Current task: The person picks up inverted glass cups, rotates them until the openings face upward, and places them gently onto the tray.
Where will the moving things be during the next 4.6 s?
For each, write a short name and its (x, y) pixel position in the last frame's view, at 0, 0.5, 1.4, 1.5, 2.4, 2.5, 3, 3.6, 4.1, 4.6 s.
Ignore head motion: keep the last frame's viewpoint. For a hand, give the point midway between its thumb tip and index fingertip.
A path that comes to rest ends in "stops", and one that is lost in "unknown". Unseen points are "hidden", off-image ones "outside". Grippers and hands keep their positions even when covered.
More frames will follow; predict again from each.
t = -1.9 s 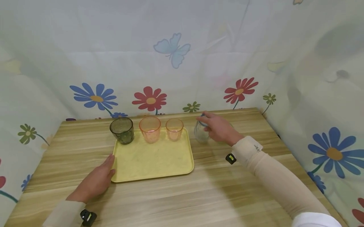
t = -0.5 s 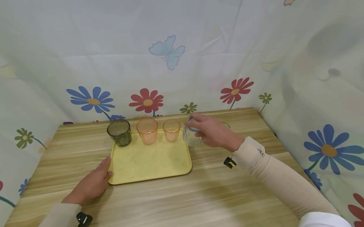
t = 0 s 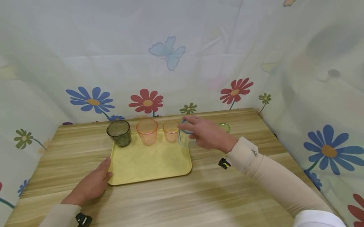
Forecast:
blue glass cup: (187, 134) (181, 136) (173, 137) (171, 138) (158, 141) (156, 141) (148, 142) (138, 143) (136, 143) (134, 142)
right hand: (181, 131) (176, 131) (167, 133) (166, 133) (153, 136) (151, 136) (143, 139) (136, 135) (138, 131) (138, 132)

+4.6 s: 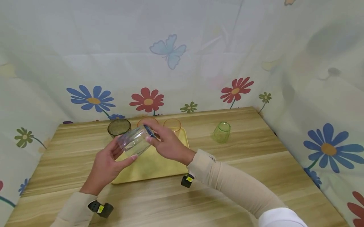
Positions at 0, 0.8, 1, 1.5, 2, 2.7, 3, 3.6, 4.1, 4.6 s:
blue glass cup: (136, 141) (127, 141) (127, 140) (130, 139) (124, 141) (120, 145) (120, 147) (120, 150) stops
left hand: (130, 144) (128, 140) (126, 139) (122, 138) (116, 138) (112, 142) (112, 143) (111, 145) (111, 145) (108, 143)
right hand: (140, 130) (128, 147) (128, 144) (131, 135) (128, 134) (126, 137) (124, 138) stops

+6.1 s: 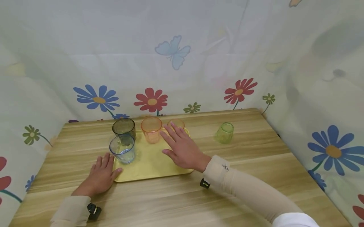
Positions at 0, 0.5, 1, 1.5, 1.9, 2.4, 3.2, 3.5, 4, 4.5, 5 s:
light green glass cup: (225, 133) (225, 133) (225, 133) (225, 133) (224, 132) (224, 132) (223, 132) (222, 133) (219, 133) (215, 136) (210, 138)
right hand: (159, 139) (176, 133) (183, 128) (199, 124) (211, 123) (217, 126) (216, 126) (215, 126) (210, 127) (206, 129) (201, 132)

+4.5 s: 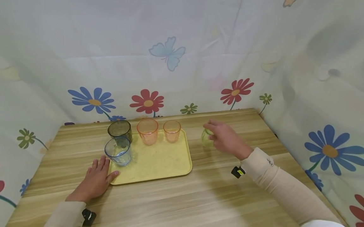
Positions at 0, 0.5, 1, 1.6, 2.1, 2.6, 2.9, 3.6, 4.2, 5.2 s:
light green glass cup: (208, 137) (202, 140) (196, 142) (187, 143) (178, 148) (168, 150) (165, 148) (164, 146) (157, 147) (144, 148)
right hand: (202, 131) (197, 134) (192, 137) (185, 139) (176, 141) (169, 143) (166, 143) (160, 143) (154, 144) (149, 143)

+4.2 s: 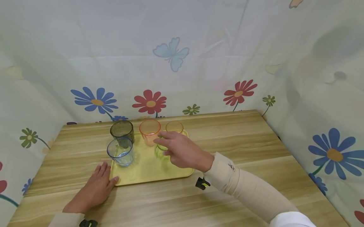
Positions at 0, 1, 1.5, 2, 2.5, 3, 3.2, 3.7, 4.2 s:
light green glass cup: (162, 151) (153, 153) (151, 153) (151, 151) (149, 145) (149, 146) (153, 148) (151, 150) (151, 152)
left hand: (113, 170) (146, 156) (150, 151) (148, 151) (150, 144) (150, 143) (149, 145) (145, 146) (144, 147)
right hand: (157, 146) (151, 145) (154, 143) (156, 141) (150, 153) (152, 148) (156, 144) stops

